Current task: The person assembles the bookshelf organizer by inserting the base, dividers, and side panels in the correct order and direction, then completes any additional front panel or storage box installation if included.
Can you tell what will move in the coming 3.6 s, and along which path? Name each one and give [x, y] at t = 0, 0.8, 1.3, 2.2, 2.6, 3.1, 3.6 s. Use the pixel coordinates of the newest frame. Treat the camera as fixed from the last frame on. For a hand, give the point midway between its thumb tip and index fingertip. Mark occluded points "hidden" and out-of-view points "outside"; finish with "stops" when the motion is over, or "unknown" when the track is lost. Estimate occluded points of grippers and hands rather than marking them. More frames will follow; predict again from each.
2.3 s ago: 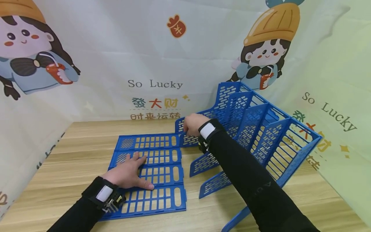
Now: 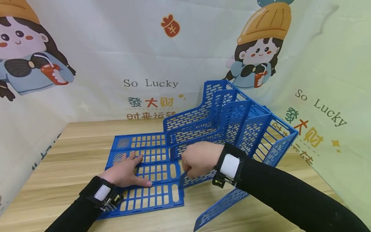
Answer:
right hand: [187, 171] [171, 158] [170, 143] unknown

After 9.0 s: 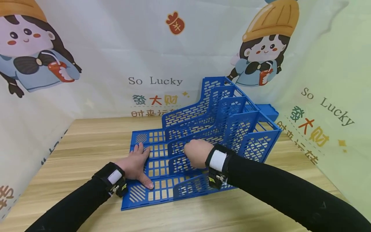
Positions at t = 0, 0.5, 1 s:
left hand: [151, 161] [142, 159] [129, 181]
right hand: [188, 157] [242, 108] unknown

